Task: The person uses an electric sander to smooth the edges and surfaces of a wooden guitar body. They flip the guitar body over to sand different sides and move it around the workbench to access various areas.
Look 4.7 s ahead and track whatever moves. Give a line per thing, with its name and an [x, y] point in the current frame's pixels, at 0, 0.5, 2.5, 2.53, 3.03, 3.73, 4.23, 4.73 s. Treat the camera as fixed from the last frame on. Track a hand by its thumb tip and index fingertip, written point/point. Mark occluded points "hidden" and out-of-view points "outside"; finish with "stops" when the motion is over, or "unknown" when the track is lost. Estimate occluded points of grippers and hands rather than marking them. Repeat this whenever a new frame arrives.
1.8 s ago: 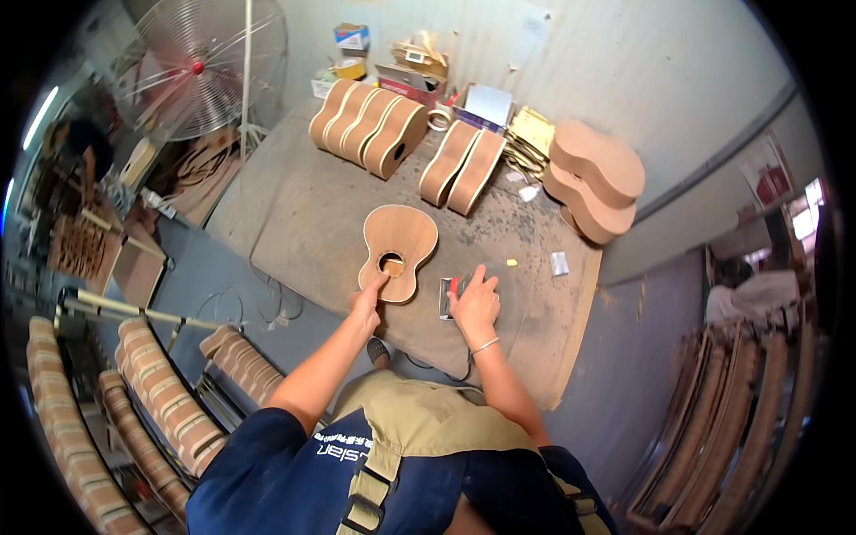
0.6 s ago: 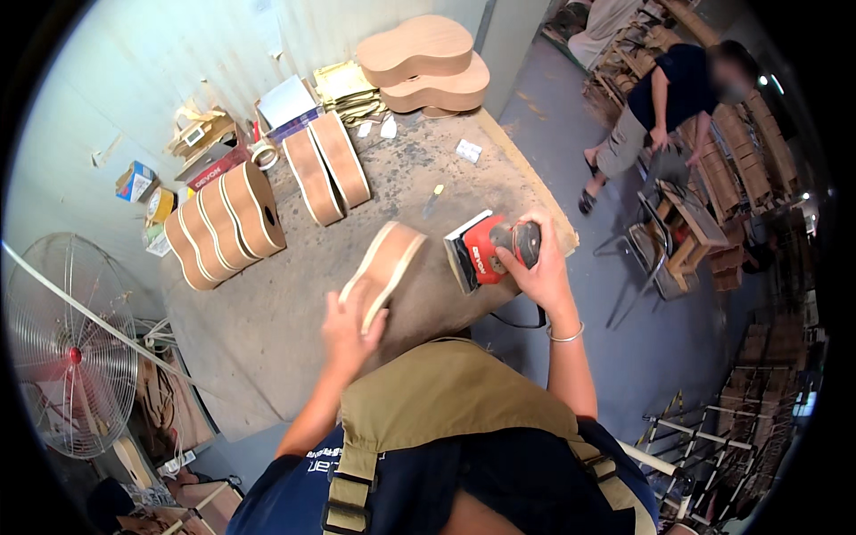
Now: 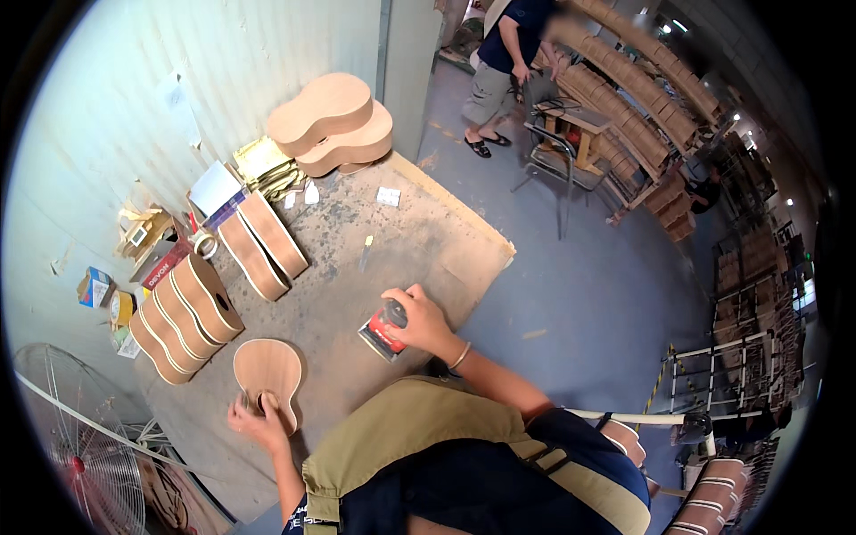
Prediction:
red electric palm sander: [387, 328] [365, 315] [397, 314] [399, 314] [397, 318] [383, 327] [360, 317] [367, 327]
worn sandpaper sheet: [373, 345] [355, 308] [379, 297] [380, 298] [380, 300] [365, 346] [334, 286] [348, 291]
left hand: [263, 396]/[240, 394] [363, 328]/[336, 333] [392, 306]/[376, 328] [392, 307]/[376, 328] [387, 310]/[361, 323] [347, 314]/[362, 319] [335, 317]/[329, 307] [361, 331]/[342, 333]
right hand: [387, 327]/[389, 297] [375, 335]/[371, 310] [399, 295]/[408, 296] [398, 296]/[408, 297] [404, 318]/[413, 296] [393, 324]/[387, 298] [382, 316]/[374, 341] [374, 318]/[380, 302]

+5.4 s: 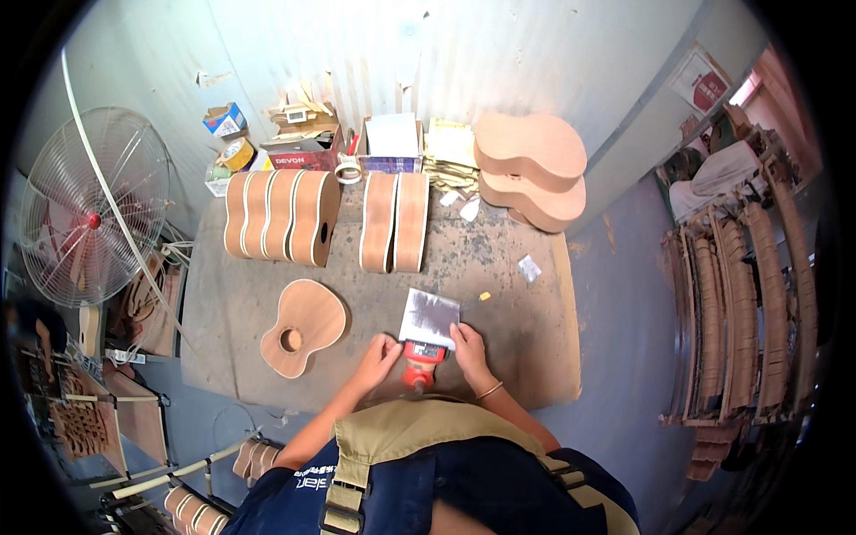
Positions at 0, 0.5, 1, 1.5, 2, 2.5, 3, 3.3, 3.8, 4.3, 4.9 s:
worn sandpaper sheet: [429, 318] [436, 138] hidden hidden hidden hidden hidden hidden hidden hidden hidden
clean white sandpaper sheet: [392, 135] [392, 135] [392, 135] [392, 135] [392, 135] [376, 151] [360, 108] [389, 198] [427, 312] stops
left hand: [402, 349]/[389, 351] [399, 359]/[384, 356] [406, 364]/[390, 365] [406, 364]/[390, 364] [406, 365]/[390, 365] [407, 366]/[392, 366] [405, 361]/[391, 360] [384, 326]/[383, 333] [406, 320]/[394, 318] stops
right hand: [455, 323]/[455, 326] [441, 135]/[441, 121] [408, 134]/[405, 123] [408, 135]/[406, 130] [391, 140]/[379, 129] [384, 137]/[377, 131] [402, 106]/[397, 104] [444, 208]/[446, 204] [446, 328]/[449, 326] [448, 335]/[456, 332] [447, 335]/[454, 335]

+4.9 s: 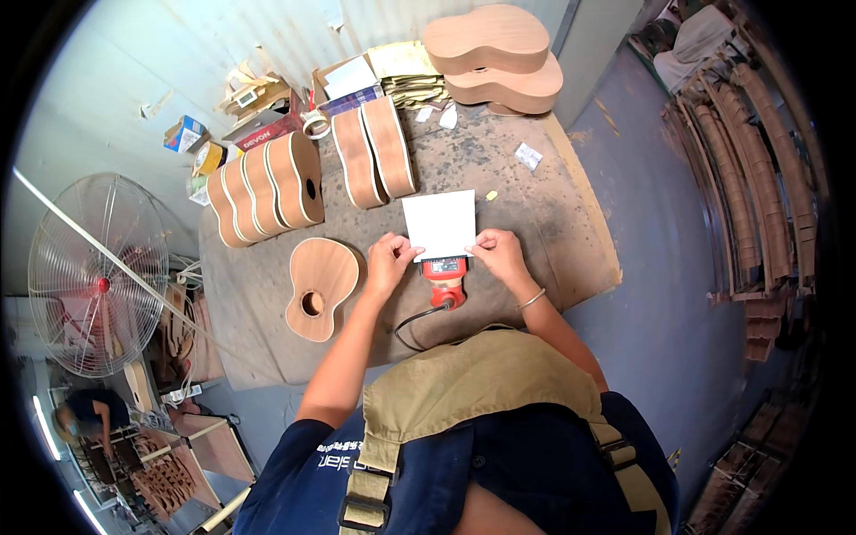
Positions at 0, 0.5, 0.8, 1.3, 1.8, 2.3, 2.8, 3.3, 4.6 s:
red electric palm sander: [445, 280] [445, 280] [445, 280] [445, 280] [449, 276] [448, 261] [433, 295] stops
clean white sandpaper sheet: [440, 223] [440, 222] [444, 220] [454, 233] [454, 237] [430, 240] [423, 262] [418, 270] [420, 269]
left hand: [419, 250]/[406, 254] [419, 250]/[405, 254] [420, 251]/[431, 233] [415, 273]/[450, 246] [420, 266]/[447, 242] [398, 214]/[422, 233] [411, 275]/[416, 271] [411, 284]/[413, 277] [412, 311]/[411, 276]
right hand: [466, 247]/[474, 246] [464, 250]/[472, 247] [460, 248]/[475, 235] [466, 261]/[480, 255] [455, 280]/[425, 305] [454, 276]/[482, 263] [447, 273]/[451, 246] [429, 267]/[433, 266] [446, 272]/[429, 263]

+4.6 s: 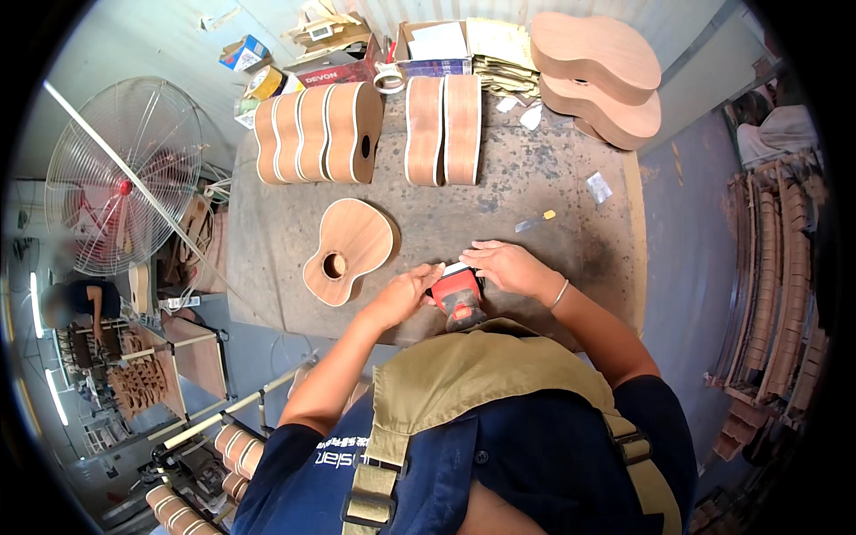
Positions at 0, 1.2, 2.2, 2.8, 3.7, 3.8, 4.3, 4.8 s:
wooden guitar body with white binding: [348, 249] [356, 243] [457, 333] [454, 320] [431, 305] [432, 305] [430, 306] [479, 325]
red electric palm sander: [457, 296] [457, 297] [546, 365] [503, 354] [516, 349] [500, 349] [513, 350] [559, 356]
clean white sandpaper sheet: [455, 267] [432, 292] [513, 332] [476, 330] [480, 323] [466, 324] [479, 324] [527, 330]
left hand: [432, 301]/[442, 266] [339, 261]/[330, 254] [444, 337]/[444, 288] [470, 337]/[477, 288] [401, 316]/[408, 269] [411, 317]/[418, 273] [404, 315]/[410, 268] [455, 336]/[469, 288]
right hand: [478, 274]/[464, 259] [479, 293]/[502, 262] [561, 362]/[587, 325] [518, 343]/[510, 310] [519, 351]/[530, 322] [507, 348]/[512, 317] [520, 350]/[530, 321] [564, 342]/[585, 315]

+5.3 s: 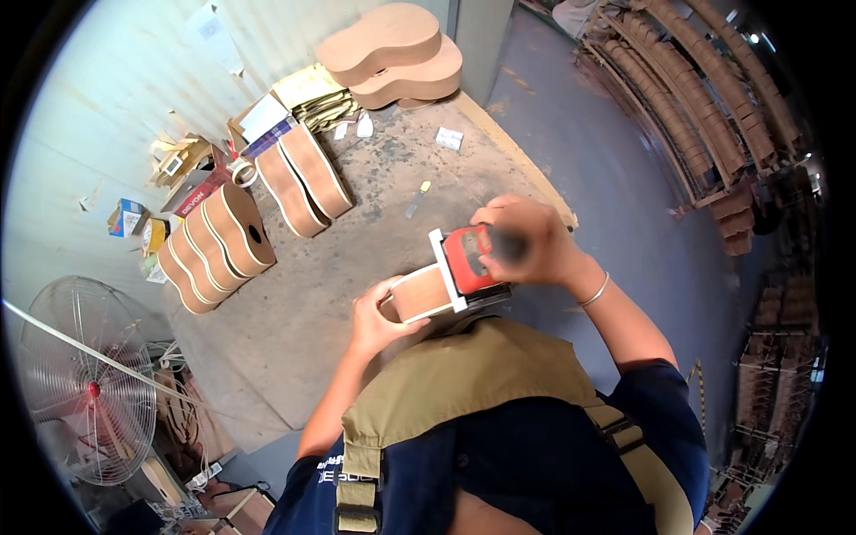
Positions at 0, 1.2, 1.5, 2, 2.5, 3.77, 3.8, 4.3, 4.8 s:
wooden guitar body with white binding: [423, 293] [402, 301] [396, 310] [412, 297] [436, 292] [426, 269] [429, 268] [424, 283] [424, 292]
red electric palm sander: [473, 259] [477, 269] [422, 292] [473, 267] [463, 283] [527, 280] [526, 279] [474, 245] [414, 248]
clean white sandpaper sheet: [447, 270] [442, 278] [405, 306] [439, 279] [459, 310] [503, 284] [502, 281] [450, 255] [412, 276]
left hand: [426, 318]/[408, 279] [390, 334]/[370, 295] [425, 323]/[407, 286] [410, 326]/[389, 288] [459, 305]/[437, 275] [420, 309]/[392, 278] [420, 311]/[393, 281] [437, 313]/[416, 291] [436, 306]/[426, 293]
right hand: [488, 258]/[475, 228] [485, 264]/[476, 232] [427, 286]/[402, 260] [484, 265]/[468, 234] [457, 286]/[435, 258] [528, 271]/[529, 250] [528, 270]/[530, 247] [478, 235]/[480, 198] [408, 238]/[392, 199]

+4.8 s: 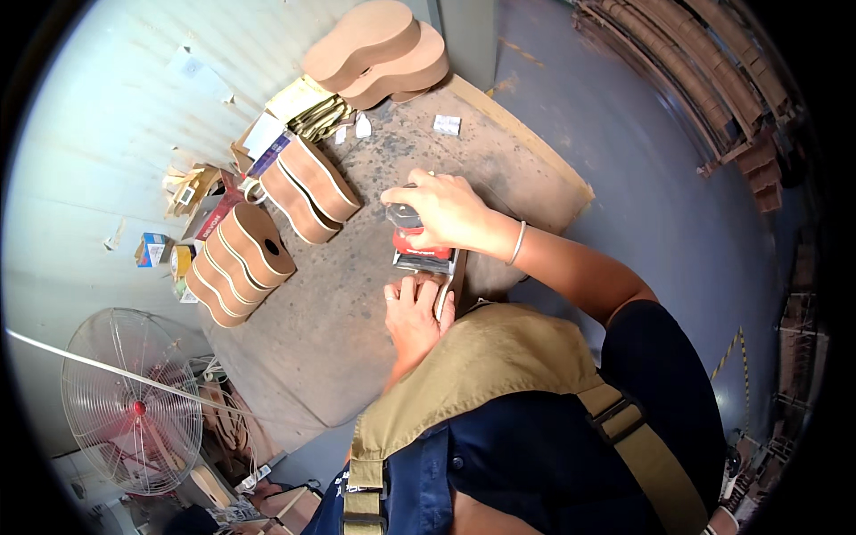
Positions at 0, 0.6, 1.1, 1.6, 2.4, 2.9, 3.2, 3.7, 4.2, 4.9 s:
wooden guitar body with white binding: [435, 284] [436, 285] [435, 285] [435, 281] [431, 294] [431, 295] [435, 290] [432, 306] [429, 301] [433, 297]
red electric palm sander: [419, 241] [437, 233] [414, 237] [415, 231] [426, 243] [439, 228] [429, 238] [446, 235] [438, 232] [440, 243]
clean white sandpaper sheet: [420, 269] [436, 264] [424, 267] [423, 261] [429, 274] [433, 263] [430, 269] [438, 261] [431, 263] [436, 278]
left hand: [449, 297]/[437, 284] [447, 305]/[433, 294] [448, 300]/[434, 289] [448, 299]/[435, 286] [443, 308]/[432, 300] [437, 331]/[428, 319] [443, 315]/[434, 303] [431, 356]/[419, 344] [433, 348]/[423, 332] [441, 326]/[432, 308]
right hand: [412, 231]/[391, 195] [427, 224]/[409, 189] [406, 242]/[388, 209] [406, 239]/[391, 203] [419, 240]/[399, 202] [431, 224]/[409, 188] [425, 234]/[399, 196] [442, 222]/[428, 197] [437, 222]/[419, 191] [439, 239]/[414, 197]

